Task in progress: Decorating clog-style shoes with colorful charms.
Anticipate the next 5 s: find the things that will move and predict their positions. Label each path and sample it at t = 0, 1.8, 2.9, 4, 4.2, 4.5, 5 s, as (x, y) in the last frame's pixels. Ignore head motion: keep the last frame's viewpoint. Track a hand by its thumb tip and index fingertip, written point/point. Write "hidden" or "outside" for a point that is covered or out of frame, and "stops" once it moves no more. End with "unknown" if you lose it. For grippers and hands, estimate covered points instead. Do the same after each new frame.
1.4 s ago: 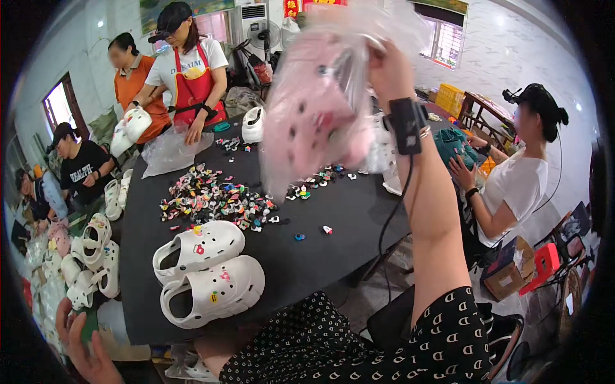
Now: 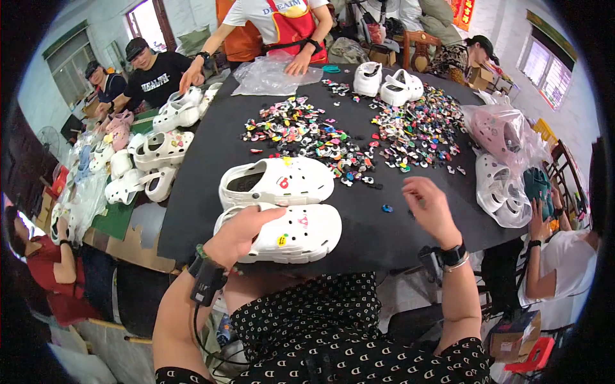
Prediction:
white clog with yellow and pink charms: (283, 233) (261, 242) (270, 240) (263, 232) stops
round blue charm: (386, 208) (282, 241) hidden (263, 229) stops
small colorful charm: hidden hidden hidden hidden (365, 174) (365, 172) (353, 157)
left hand: (281, 209)/(290, 210) (276, 234)/(281, 224) (281, 249)/(284, 237) (249, 222)/(228, 222) (259, 184)/(236, 173) (279, 167)/(261, 171) (281, 182)/(278, 180)
right hand: (411, 195)/(410, 186) (290, 244)/(290, 239) (290, 241)/(282, 215) (360, 187)/(366, 172) (363, 189)/(369, 176) (364, 181)/(367, 178) (357, 161)/(357, 157)

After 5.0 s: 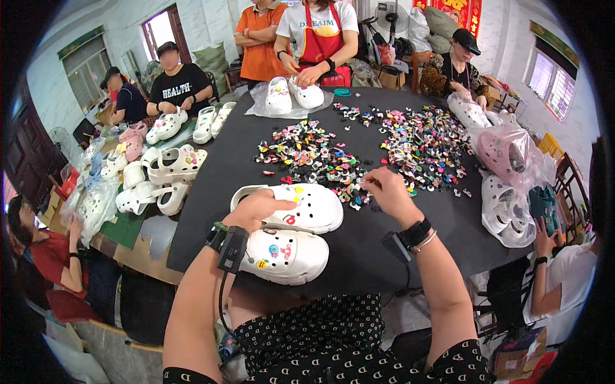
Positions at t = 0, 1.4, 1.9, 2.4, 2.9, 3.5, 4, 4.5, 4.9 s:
white clog with yellow and pink charms: (276, 255) (276, 255) (276, 255) (276, 255) (276, 255) (276, 255) (274, 252) (230, 263) (126, 201)
white clog with red letter charm: (290, 208) (284, 209) (289, 208) (290, 207) (289, 206) (290, 204) (272, 203) (224, 217) (147, 165)
round blue charm: (274, 250) (274, 250) (274, 250) (274, 250) (274, 250) (274, 250) (280, 245) (233, 261) (122, 174)
small colorful charm: (363, 182) (305, 208) (305, 203) (307, 200) (303, 202) (303, 199) (284, 197) (233, 215) hidden
left hand: (293, 205)/(291, 203) (298, 209)/(299, 205) (300, 217)/(301, 207) (300, 210)/(300, 198) (298, 212)/(298, 200) (257, 217)/(249, 204) (235, 235)/(231, 222) (192, 248)/(186, 242) (121, 219)/(117, 221)
right hand: (367, 186)/(367, 183) (305, 219)/(305, 180) (303, 218)/(306, 177) (310, 213)/(314, 181) (305, 213)/(308, 183) (348, 240)/(351, 218) (359, 259)/(358, 248) stops

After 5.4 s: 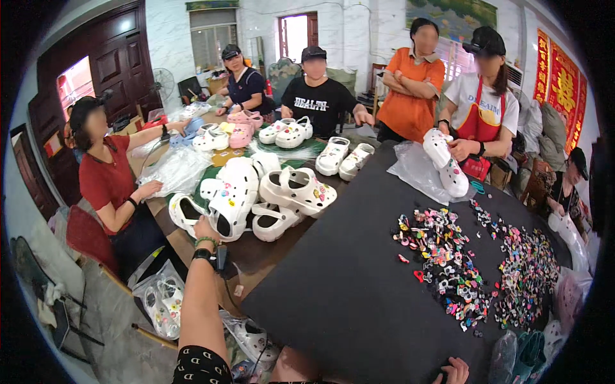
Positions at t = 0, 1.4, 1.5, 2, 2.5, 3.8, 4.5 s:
teal clog with pink cup charm: (527, 357) (527, 357) (527, 357) (527, 357) (510, 374) (511, 357) (409, 362)
teal clog with orange charm: hidden hidden hidden hidden hidden (532, 349) (441, 332)
empty clear plastic bag: (504, 355) (504, 355) (504, 355) (504, 355) (504, 355) (475, 374) (289, 322)
left hand: (217, 237)/(206, 217) (72, 225)/(63, 210) (125, 249)/(119, 230) (344, 338)/(354, 322) (343, 331)/(349, 318) (467, 374)/(477, 360) (216, 313)/(218, 303)
right hand: (444, 373)/(447, 367) (443, 369)/(447, 362) (444, 370)/(448, 363) (479, 381)/(484, 374) unknown

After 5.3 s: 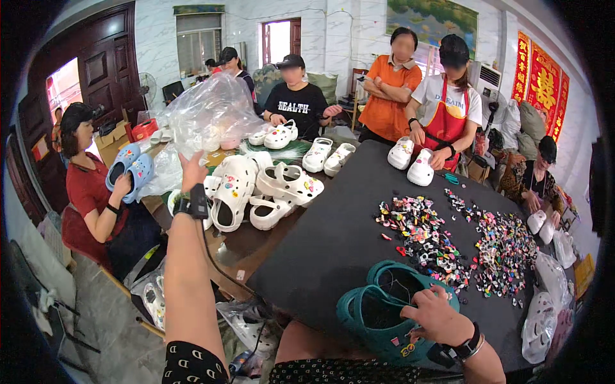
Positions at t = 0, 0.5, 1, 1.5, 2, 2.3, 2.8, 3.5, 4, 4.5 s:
teal clog with pink cup charm: (382, 324) (387, 328) (397, 332) (391, 327) (390, 311) (395, 312) (389, 311) stops
teal clog with orange charm: (413, 291) (420, 291) (434, 284) stops
empty clear plastic bag: (211, 113) (219, 159) stops
yellow number 30 charm: (406, 350) (408, 351) (402, 350) (398, 343) (398, 326) (404, 326) (409, 326) (412, 322) (415, 321) (422, 309)
left hand: (209, 166)/(205, 149) (291, 225)/(290, 214) (396, 314)/(396, 305) (410, 316)/(401, 319) (404, 300)/(401, 301) (410, 301)/(409, 301) stops
right hand: (414, 338)/(406, 318) (416, 339)/(405, 310) (419, 366)/(448, 327) (413, 358)/(439, 328) (436, 337)/(446, 315) (452, 327)/(461, 321) (400, 339)/(420, 316) (411, 326)/(419, 322) (412, 323)/(418, 320) (422, 310)/(422, 309)

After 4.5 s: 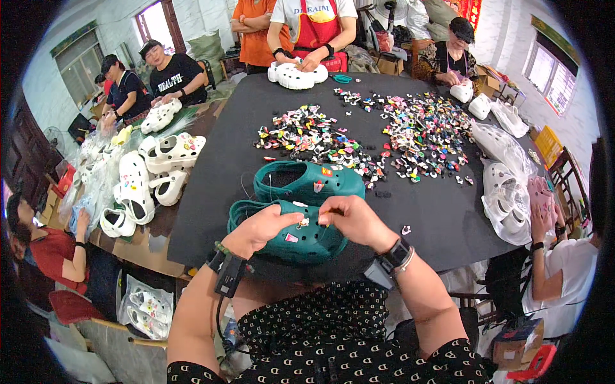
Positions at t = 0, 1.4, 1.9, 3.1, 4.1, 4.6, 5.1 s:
teal clog with pink cup charm: (291, 231) (296, 236) (296, 236) (283, 238) (283, 239) (259, 232) (109, 130)
teal clog with orange charm: (309, 185) (318, 190) (311, 189) (275, 192) (270, 195) (236, 189) (133, 131)
yellow number 30 charm: (322, 219) hidden hidden hidden (404, 210) stops
left hand: (302, 217)/(308, 216) (326, 189)/(326, 186) (323, 187)/(321, 186) (261, 238)/(244, 213) (249, 239)/(244, 215) (226, 232)/(222, 223) (112, 126)/(108, 127)
right hand: (319, 220)/(321, 219) (335, 189)/(340, 178) (335, 166)/(336, 167) (390, 217)/(390, 202) (369, 247)/(367, 239) stops

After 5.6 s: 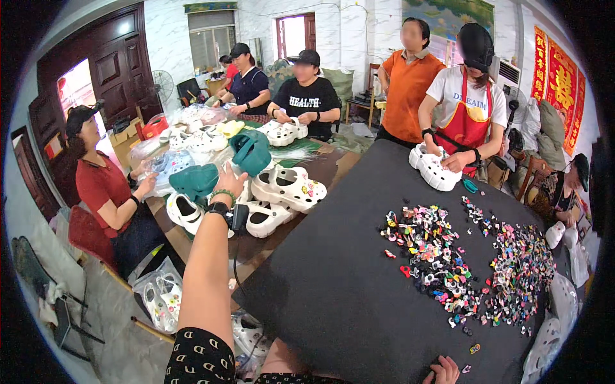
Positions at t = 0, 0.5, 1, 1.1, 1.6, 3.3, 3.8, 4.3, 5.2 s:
white clogs in clear plastic bag: (248, 336) (248, 336) (248, 336) (248, 336) (248, 336) (248, 336) (248, 336) (251, 336) (224, 363)
left hand: (247, 175)/(226, 162) (285, 258)/(280, 235) (338, 322)/(336, 303) (335, 321)/(332, 303) (339, 324)/(337, 307) (213, 321)/(211, 321) (248, 314)/(245, 303) (231, 311)/(230, 306) (217, 348)/(212, 337)
right hand: (435, 372)/(436, 367) (427, 371)/(432, 364) (428, 371)/(433, 365) (456, 369)/(461, 361) unknown

